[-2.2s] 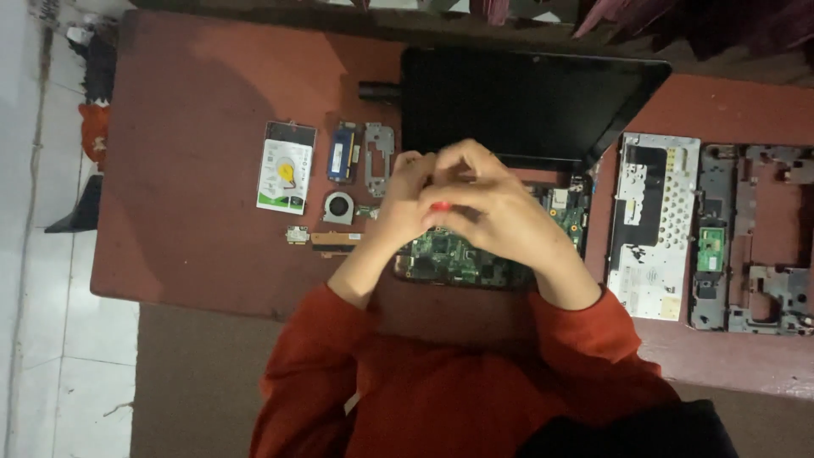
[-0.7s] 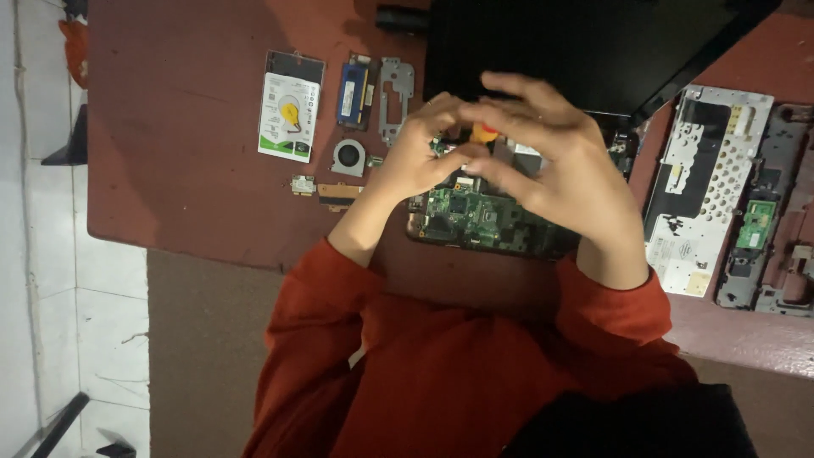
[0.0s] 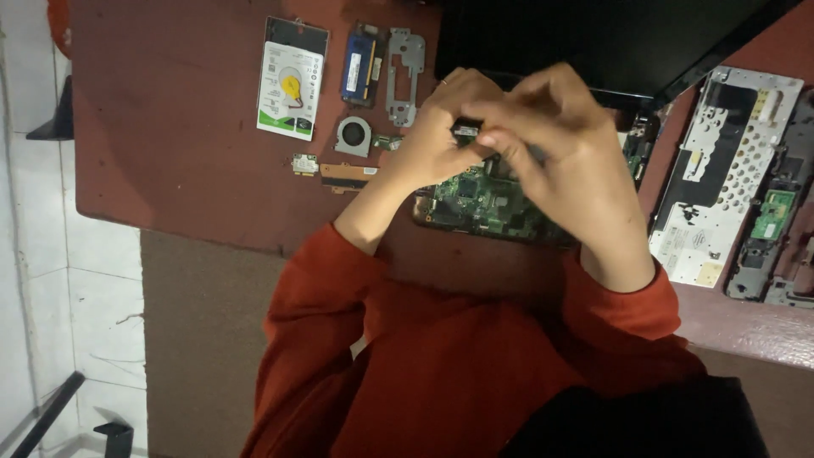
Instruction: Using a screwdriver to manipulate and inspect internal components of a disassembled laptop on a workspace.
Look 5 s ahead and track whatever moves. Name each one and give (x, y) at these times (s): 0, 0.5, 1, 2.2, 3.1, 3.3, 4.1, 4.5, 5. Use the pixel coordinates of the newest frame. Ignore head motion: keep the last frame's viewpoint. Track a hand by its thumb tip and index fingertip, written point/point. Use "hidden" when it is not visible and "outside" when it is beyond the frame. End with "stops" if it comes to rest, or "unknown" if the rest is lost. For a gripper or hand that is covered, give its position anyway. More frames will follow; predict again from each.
yellow screwdriver with red cap: (487, 130) (500, 125) (506, 125) (536, 128) (642, 180) (647, 212) (529, 216) (568, 215) (543, 184)
left hand: (509, 142)/(504, 119) (505, 139)/(497, 112) (509, 147)/(509, 126) (472, 141)/(472, 119) (380, 190)/(367, 191) (377, 205)/(376, 192) (503, 245)/(501, 253) (557, 267)/(556, 248) (528, 225)/(547, 214)
right hand: (482, 129)/(471, 104) (484, 135)/(483, 96) (531, 144)/(498, 103) (556, 140)/(570, 148) (646, 191)/(686, 193) (658, 197)/(708, 180) (513, 253)/(510, 241) (558, 261)/(559, 251) (649, 256)/(656, 256)

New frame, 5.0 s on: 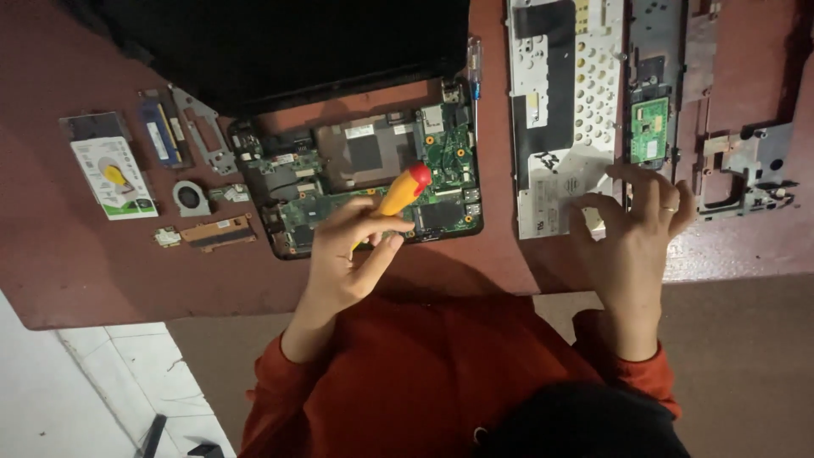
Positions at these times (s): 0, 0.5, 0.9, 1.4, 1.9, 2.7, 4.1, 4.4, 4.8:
yellow screwdriver with red cap: (397, 197) (450, 257) (407, 212) (348, 192) (339, 177) (322, 193) (321, 197) (318, 179) (319, 180)
left hand: (399, 243)/(408, 228) (426, 302)/(437, 294) (334, 250)/(327, 234) (366, 228)/(325, 186) (342, 237)/(321, 186) (340, 199)/(328, 180) (356, 207)/(334, 181) (338, 190)/(338, 168) (338, 189)/(334, 175)
right hand: (572, 205)/(579, 204) (464, 293)/(478, 233) (414, 213)/(432, 182) (344, 193)/(361, 187) (348, 173)/(334, 167) (305, 210)/(284, 192) (305, 226)/(283, 201) (320, 205)/(277, 174) (322, 202)/(276, 178)

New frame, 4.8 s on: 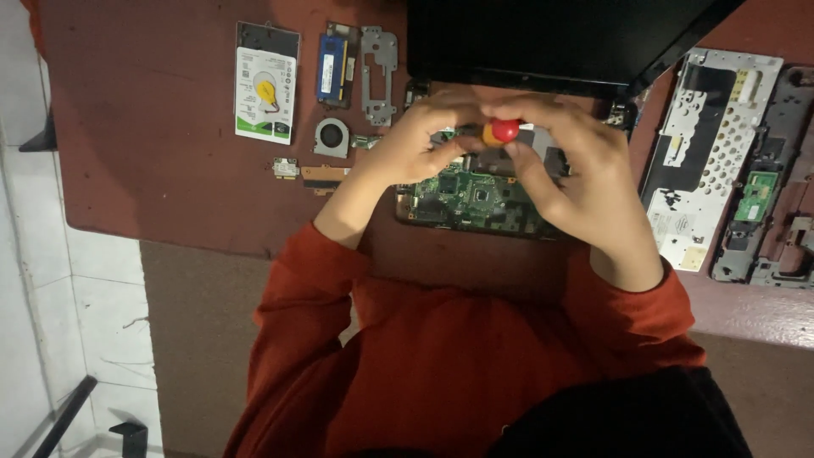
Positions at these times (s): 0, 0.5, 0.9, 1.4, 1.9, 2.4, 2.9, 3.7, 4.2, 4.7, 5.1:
yellow screwdriver with red cap: (496, 132) (491, 134) (478, 134) (490, 127) (478, 120) (443, 202) (396, 153) (481, 218) (538, 215) (460, 194) (458, 193)
left hand: (480, 153)/(490, 136) (481, 167)/(502, 104) (490, 161)/(484, 124) (489, 160)/(501, 102) (490, 156)/(494, 125) (498, 227)/(493, 195) (440, 171)/(431, 146) (485, 207)/(496, 227) (444, 218)/(433, 181) (430, 218)/(422, 190) (429, 220)/(422, 191)
right hand: (512, 150)/(504, 107) (500, 150)/(491, 107) (528, 154)/(490, 116) (500, 142)/(492, 98) (517, 147)/(520, 105) (545, 193)/(555, 182) (676, 245)/(676, 240) (674, 256)/(699, 242) (523, 224)/(551, 197) (452, 198)/(478, 201) (454, 196)/(477, 197)

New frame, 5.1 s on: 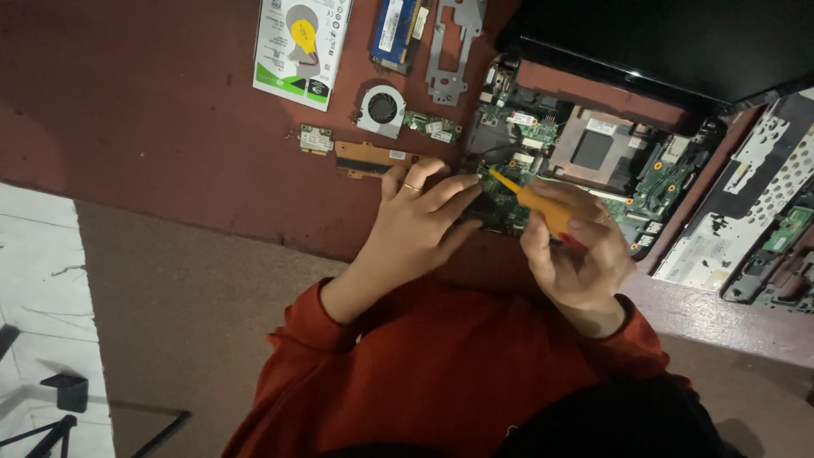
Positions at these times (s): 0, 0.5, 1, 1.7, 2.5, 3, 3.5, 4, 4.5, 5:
yellow screwdriver with red cap: (541, 207) (527, 201) (525, 208) (519, 180) (531, 179) (533, 167) (529, 181) (533, 170) (534, 174) (528, 168)
left hand: (478, 218)/(479, 185) (479, 216)/(478, 186) (467, 179)/(491, 149) (513, 190)/(512, 157) (532, 198)/(517, 176) (527, 196)/(517, 163) (525, 201)/(541, 162) (517, 196)/(526, 170) (520, 196)/(524, 164) (512, 192)/(516, 158)
right hand: (534, 208)/(565, 217) (515, 206)/(539, 208) (508, 218)/(522, 246) (522, 202)/(515, 175) (523, 196)/(526, 174) (524, 201)/(520, 193) (530, 203)/(526, 181) (545, 190)/(544, 154) (551, 195)/(535, 165) (565, 209)/(562, 156)

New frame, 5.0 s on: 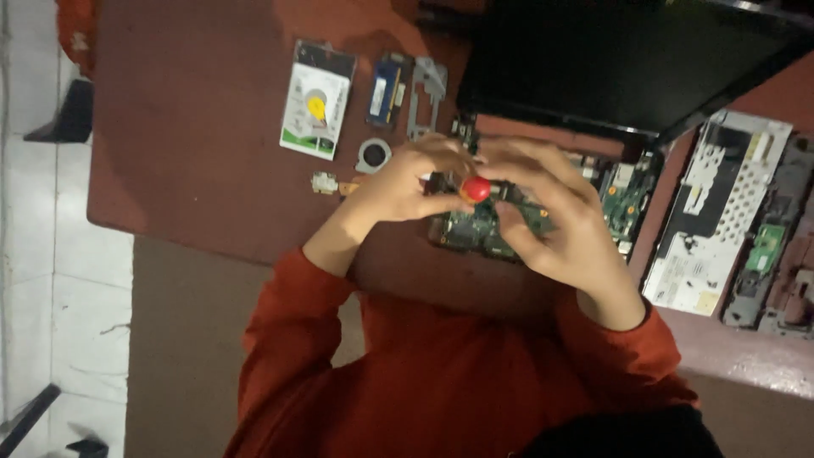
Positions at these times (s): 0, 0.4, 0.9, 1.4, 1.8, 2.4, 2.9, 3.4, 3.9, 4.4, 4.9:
yellow screwdriver with red cap: (473, 190) (461, 181) (456, 203) (480, 184) (446, 176) (414, 188) (433, 213) (482, 239) (474, 216) (477, 227) (537, 315)
left hand: (471, 216)/(471, 189) (483, 210)/(468, 181) (485, 196)/(459, 198) (482, 210)/(467, 193) (493, 204)/(451, 179) (485, 186)/(432, 187) (506, 207)/(447, 213) (554, 234)/(495, 239) (516, 206)/(491, 209) (521, 215)/(499, 223) (545, 292)/(532, 292)
right hand: (501, 214)/(483, 169) (493, 196)/(482, 185) (449, 202)/(445, 186) (505, 192)/(490, 171) (510, 188)/(492, 170) (474, 194)/(482, 181) (501, 214)/(508, 208) (555, 242)/(548, 235) (658, 303)/(667, 287) (666, 307)/(678, 290) (516, 318)/(527, 293)

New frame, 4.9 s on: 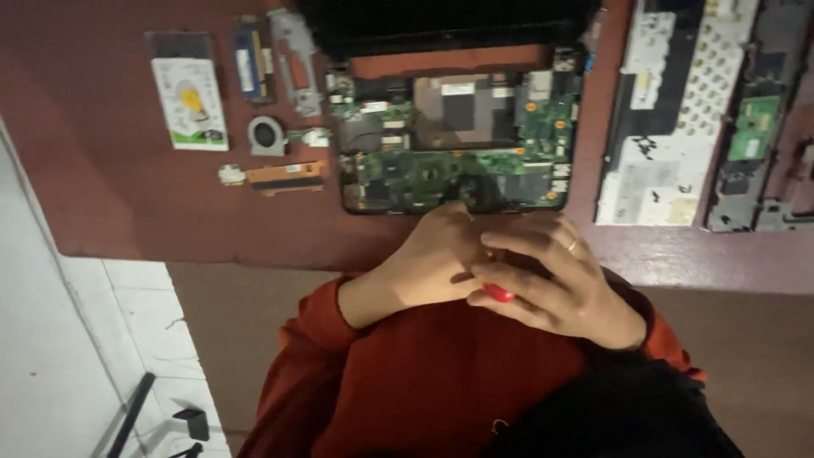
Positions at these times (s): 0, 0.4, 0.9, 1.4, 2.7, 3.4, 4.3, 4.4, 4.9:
yellow screwdriver with red cap: (496, 282) (640, 192) (621, 72) (625, 75) (590, 81) (611, 66) (605, 64) (605, 64) (621, 49)
left hand: (509, 251)/(493, 254) (444, 221)/(438, 200) (479, 212)/(499, 164) (477, 206)/(497, 166) (587, 104)/(600, 47) (580, 81)/(595, 60) (575, 85)/(592, 58) (584, 91)/(597, 54) (592, 76)/(611, 50)
right hand: (469, 292)/(471, 266) (657, 197)/(723, 176) (632, 66)/(655, 67) (620, 75)/(649, 88) (582, 97)/(593, 64) (610, 73)/(623, 17) (596, 69)/(619, 29) (596, 70)/(624, 28) (626, 62)/(656, 19)

